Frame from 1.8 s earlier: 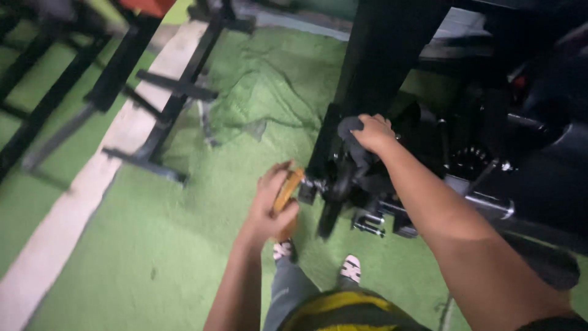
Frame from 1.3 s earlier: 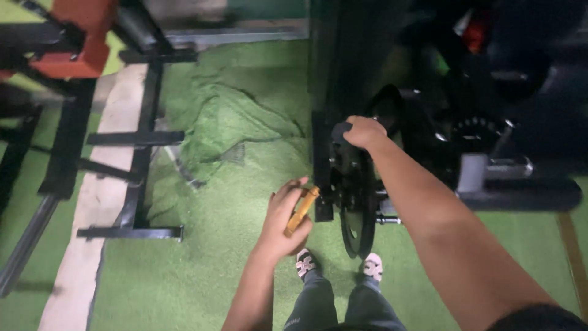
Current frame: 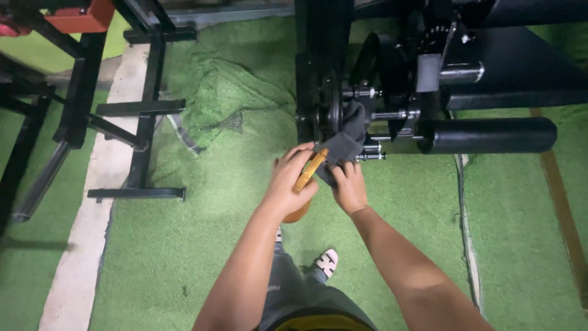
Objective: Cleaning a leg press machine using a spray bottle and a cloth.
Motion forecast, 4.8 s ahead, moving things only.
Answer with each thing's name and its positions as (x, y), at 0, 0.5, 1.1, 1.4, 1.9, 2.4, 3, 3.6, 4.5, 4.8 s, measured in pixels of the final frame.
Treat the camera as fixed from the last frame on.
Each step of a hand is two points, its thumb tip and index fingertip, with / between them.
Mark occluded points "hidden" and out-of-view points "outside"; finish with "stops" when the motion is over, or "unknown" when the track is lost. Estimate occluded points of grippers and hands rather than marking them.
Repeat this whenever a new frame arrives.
gold spray bottle: (305, 180) (301, 173) (276, 166) (274, 162) (269, 155) (265, 150) (261, 149) (264, 148) (273, 142) (277, 136)
dark gray cloth: (345, 140) (358, 188) (338, 129) (337, 149) (350, 196) (341, 93) (346, 102) (328, 127) (370, 57) (349, 93)
left hand: (313, 181)/(314, 151) (310, 176)/(311, 148) (284, 168)/(288, 141) (280, 164)/(286, 139) (276, 156)/(280, 133) (272, 152)/(278, 128) (269, 151)/(276, 128) (269, 150)/(278, 129) (280, 143)/(288, 121) (284, 136)/(290, 113)
right hand: (336, 181)/(329, 163) (372, 178)/(376, 171) (332, 138)/(347, 122) (319, 172)/(324, 155) (366, 209)/(377, 194) (330, 122)/(338, 105) (353, 133)/(347, 123) (329, 151)/(326, 129) (340, 114)/(348, 84) (337, 131)/(334, 110)

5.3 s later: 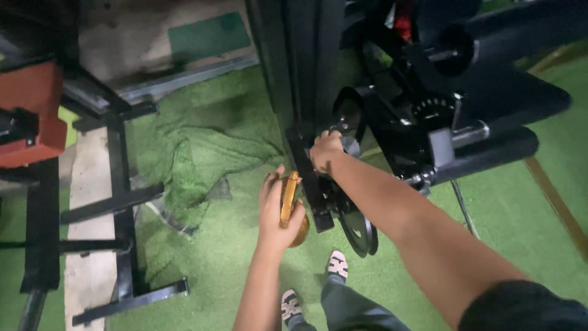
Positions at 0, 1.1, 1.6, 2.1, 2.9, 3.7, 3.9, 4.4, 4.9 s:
gold spray bottle: (291, 208) (292, 203) (313, 209) (337, 205) (346, 193) (339, 189) stops
dark gray cloth: (347, 145) (319, 145) (366, 175) (406, 217) (358, 188) (357, 199) (351, 230) (358, 200) (379, 162)
left hand: (298, 203)/(294, 179) (300, 201)/(296, 175) (321, 206)/(320, 180) (346, 203)/(345, 175) (351, 199)/(358, 176) (345, 192)/(352, 174) stops
right hand: (321, 163)/(320, 154) (333, 182)/(326, 163) (373, 211)/(378, 194) (422, 215)/(422, 207) (361, 181)/(352, 174) (353, 211)/(349, 205) (357, 220)/(352, 214) (360, 203)/(357, 196) (369, 169)/(373, 156)

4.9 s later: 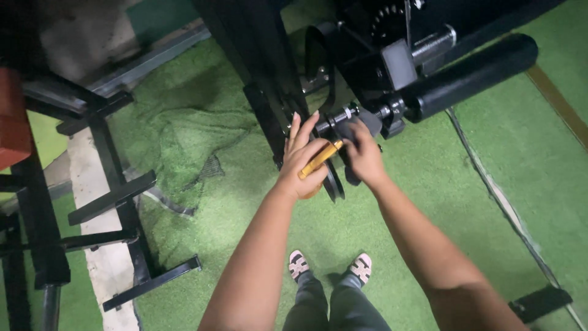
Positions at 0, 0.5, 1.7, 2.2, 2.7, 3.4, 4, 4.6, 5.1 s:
gold spray bottle: (317, 164) (312, 164) (313, 165) (311, 164) (309, 178) (316, 134) (280, 88) (233, 97) (238, 103)
dark gray cloth: (360, 129) (348, 109) (362, 123) (364, 176) (343, 171) (365, 141) (335, 23) (320, 38) (327, 75)
left hand: (323, 167)/(329, 147) (319, 167)/(325, 146) (318, 166)/(324, 144) (317, 166)/(325, 147) (314, 179)/(321, 160) (323, 137)/(330, 115) (281, 74)/(283, 25) (240, 86)/(244, 58) (242, 95)/(245, 68)
right hand: (350, 137)/(354, 123) (336, 132)/(333, 116) (342, 148)/(358, 127) (368, 170)/(374, 160) (346, 164)/(346, 155) (371, 134)/(373, 117) (318, 49)/(318, 12) (314, 79)/(317, 56) (306, 100)/(315, 75)

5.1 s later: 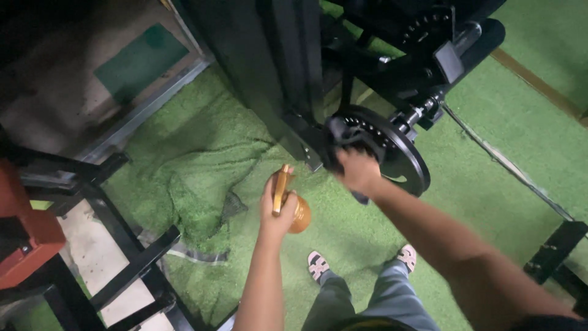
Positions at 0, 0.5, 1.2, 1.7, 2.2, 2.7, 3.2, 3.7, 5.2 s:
gold spray bottle: (289, 203) (286, 221) (260, 211) (273, 206) (279, 194) (237, 142) outside outside hidden
dark gray cloth: (349, 147) (352, 164) (283, 135) (313, 138) (322, 178) (351, 25) outside hidden hidden
left hand: (291, 195)/(286, 170) (286, 212)/(281, 189) (263, 206)/(255, 184) (276, 195)/(269, 171) (294, 168)/(262, 138) (260, 81)/(216, 26) unknown
right hand: (337, 174)/(337, 149) (329, 170)/(332, 167) (277, 157)/(266, 144) (313, 171)/(310, 155) (325, 159)/(323, 151) outside/(350, 12) outside unknown

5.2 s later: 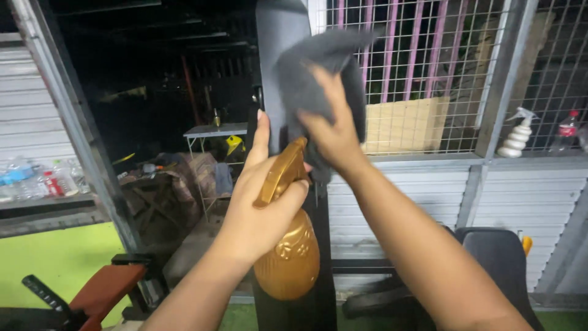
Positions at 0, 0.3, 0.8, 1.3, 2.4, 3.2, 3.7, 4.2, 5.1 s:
gold spray bottle: (287, 234) (290, 228) (298, 224) (294, 227) (319, 214) (324, 209) (338, 202) (341, 195) (338, 185)
dark gray cloth: (320, 87) (324, 103) (302, 16) (319, 111) (314, 148) (313, 117) (316, 87) (320, 103) (325, 125)
left hand: (302, 187)/(306, 173) (301, 181)/(306, 168) (310, 190)/(313, 183) (304, 180)/(306, 174) (324, 174)/(321, 158) (332, 174)/(336, 160) (336, 164)/(326, 148) (340, 162)/(332, 133) (337, 158)/(324, 157)
right hand: (305, 121)/(306, 74) (309, 142)/(307, 95) (298, 1)/outside (317, 104)/(295, 115) (297, 161)/(289, 153) (305, 113)/(293, 120) (306, 94)/(307, 76) (308, 88)/(307, 71) (311, 115)/(308, 113)

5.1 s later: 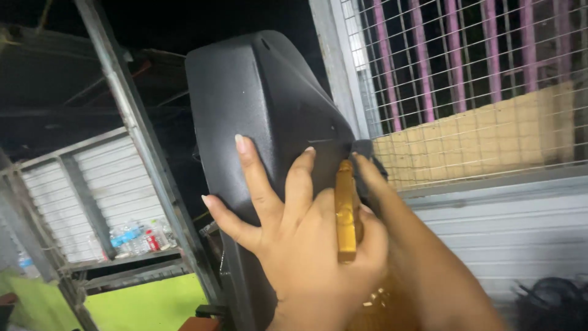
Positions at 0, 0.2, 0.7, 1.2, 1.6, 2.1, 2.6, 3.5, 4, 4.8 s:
gold spray bottle: (363, 257) (370, 269) (338, 288) outside outside outside outside outside (182, 301) (217, 220)
dark gray cloth: (367, 156) (365, 156) (334, 140) (307, 183) (347, 242) outside (262, 187) (281, 193) (271, 185) (308, 124)
left hand: (356, 217)/(340, 216) (362, 214)/(340, 198) (337, 224)/(328, 214) outside/(215, 311) outside outside outside outside (194, 266)/(201, 261) (221, 195)/(229, 192)
right hand: (348, 147)/(346, 144) (349, 157)/(351, 145) (351, 161)/(332, 169) (278, 248)/(259, 179) (311, 294)/(301, 230) outside (273, 249)/(234, 188) (271, 241)/(262, 209) (272, 228)/(256, 192) (300, 163)/(307, 142)

